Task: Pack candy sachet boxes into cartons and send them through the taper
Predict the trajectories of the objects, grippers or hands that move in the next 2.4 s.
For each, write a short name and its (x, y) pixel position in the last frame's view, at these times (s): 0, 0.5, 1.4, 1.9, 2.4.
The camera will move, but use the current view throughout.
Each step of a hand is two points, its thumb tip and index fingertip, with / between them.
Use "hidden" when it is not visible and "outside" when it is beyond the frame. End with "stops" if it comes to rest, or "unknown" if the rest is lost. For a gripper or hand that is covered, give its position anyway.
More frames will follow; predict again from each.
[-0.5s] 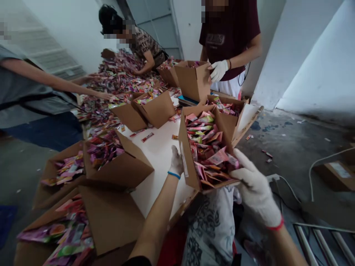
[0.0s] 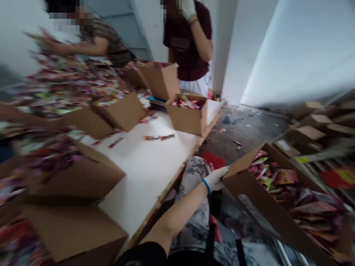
cardboard carton of candy sachets: (288, 203) (348, 245) (326, 232) (336, 236) (336, 234)
left hand: (231, 169)/(235, 169) (300, 205)/(298, 186) outside/(350, 249) (321, 236)/(346, 230) (324, 234)/(329, 200)

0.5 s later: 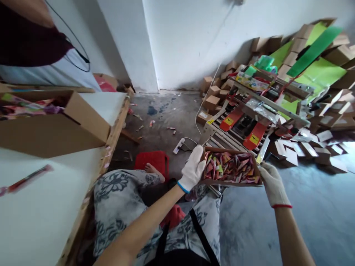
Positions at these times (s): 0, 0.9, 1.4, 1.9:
left hand: (205, 162)/(203, 148) (229, 184)/(233, 168) (222, 171)/(228, 160) (223, 169)/(219, 147)
right hand: (258, 166)/(256, 162) (242, 188)/(232, 168) (234, 157)/(240, 155) (217, 156)/(219, 156)

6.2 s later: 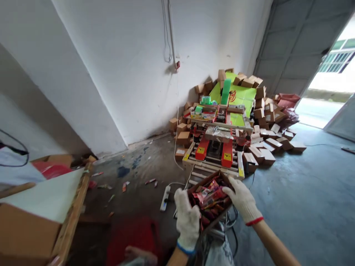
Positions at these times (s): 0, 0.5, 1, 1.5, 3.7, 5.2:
cardboard carton of candy sachets: (211, 202) (207, 204) (209, 204) (207, 210) hidden hidden
cardboard carton of candy sachets: (27, 236) (27, 236) (27, 236) (27, 236) outside (209, 205)
left hand: (203, 205)/(196, 191) (209, 202)/(212, 190) (207, 211)/(196, 186) (200, 197)/(199, 192) unknown
right hand: (226, 186)/(226, 179) (217, 186)/(220, 190) (217, 180)/(218, 183) (217, 175)/(219, 174) outside (231, 192)/(231, 177)

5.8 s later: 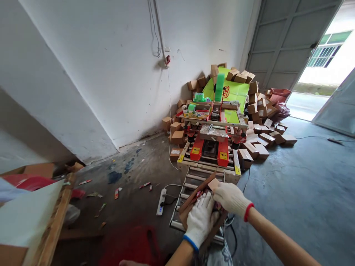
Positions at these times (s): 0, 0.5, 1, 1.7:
cardboard carton of candy sachets: (203, 209) (205, 214) (209, 216) (210, 202)
left hand: (215, 210)/(213, 195) (202, 210)/(189, 189) (204, 213)/(203, 202) (203, 204)/(203, 191)
right hand: (213, 195)/(216, 197) (211, 185)/(214, 188) (222, 188)/(225, 181) (205, 254)/(204, 211)

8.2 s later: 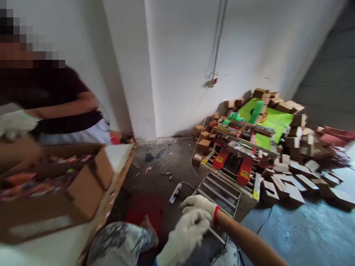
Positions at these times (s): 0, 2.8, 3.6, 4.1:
cardboard carton of candy sachets: (49, 205) (219, 194) (220, 192) (224, 192)
left hand: (208, 222)/(209, 226) (216, 190)/(219, 182) (212, 177)/(215, 169) (217, 191)/(217, 183)
right hand: (184, 212)/(181, 211) (223, 183)/(225, 185) (221, 192)/(222, 185) (227, 188)/(230, 178)

